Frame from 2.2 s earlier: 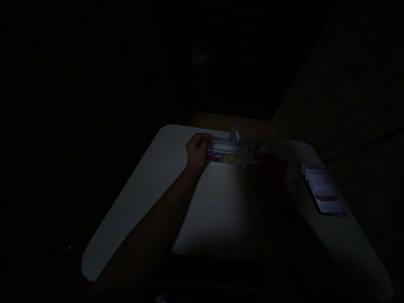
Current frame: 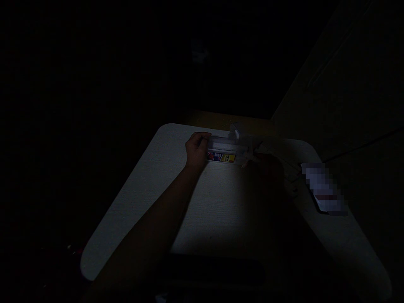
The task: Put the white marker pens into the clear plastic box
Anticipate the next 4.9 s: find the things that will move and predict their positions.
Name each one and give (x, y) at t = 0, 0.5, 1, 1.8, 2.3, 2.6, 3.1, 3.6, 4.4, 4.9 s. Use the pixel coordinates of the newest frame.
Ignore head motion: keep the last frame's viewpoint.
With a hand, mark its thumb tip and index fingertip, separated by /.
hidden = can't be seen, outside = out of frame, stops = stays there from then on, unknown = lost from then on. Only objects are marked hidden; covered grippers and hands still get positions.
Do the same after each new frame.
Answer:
right hand: (252, 161)/(254, 155) (251, 162)/(251, 155) (255, 159)/(256, 154) (252, 161)/(251, 155) (263, 162)/(263, 154) (263, 161)/(263, 154) (249, 164)/(244, 157) (249, 163)/(246, 150) (250, 164)/(246, 159) (253, 162)/(251, 165)

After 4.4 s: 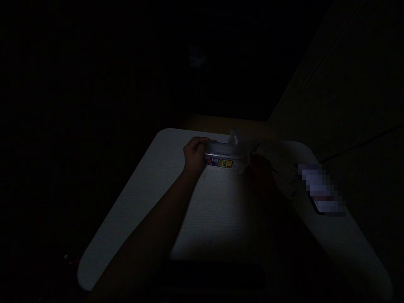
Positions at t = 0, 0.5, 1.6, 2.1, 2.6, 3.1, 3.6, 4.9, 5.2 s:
right hand: (248, 167)/(244, 162) (250, 165)/(249, 168) (247, 168)/(244, 167) (248, 167)/(244, 167) (250, 168)/(247, 161) (268, 163)/(264, 157) (262, 161)/(264, 154) (243, 160)/(244, 153) (245, 159)/(246, 152)

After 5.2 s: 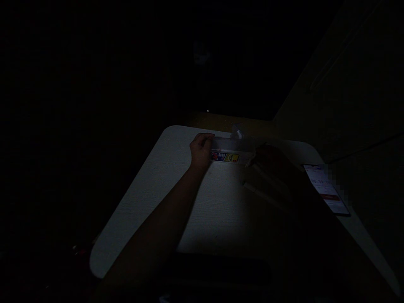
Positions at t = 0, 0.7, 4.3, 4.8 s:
right hand: (251, 157)/(252, 150) (261, 152)/(256, 150) unknown

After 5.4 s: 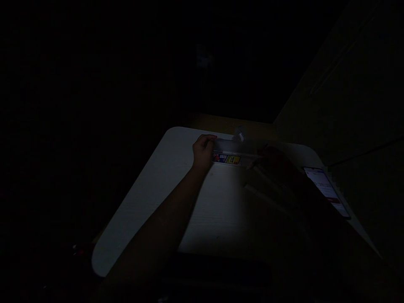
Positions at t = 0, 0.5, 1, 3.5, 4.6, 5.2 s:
white marker pen: (243, 154) (249, 155) (277, 164) hidden hidden hidden
right hand: (254, 159)/(254, 152) (267, 162)/(259, 155) (288, 170)/(288, 171) unknown

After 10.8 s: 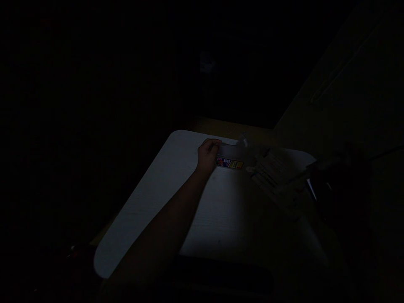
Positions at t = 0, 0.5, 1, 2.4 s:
white marker pen: hidden hidden (273, 168) (260, 166)

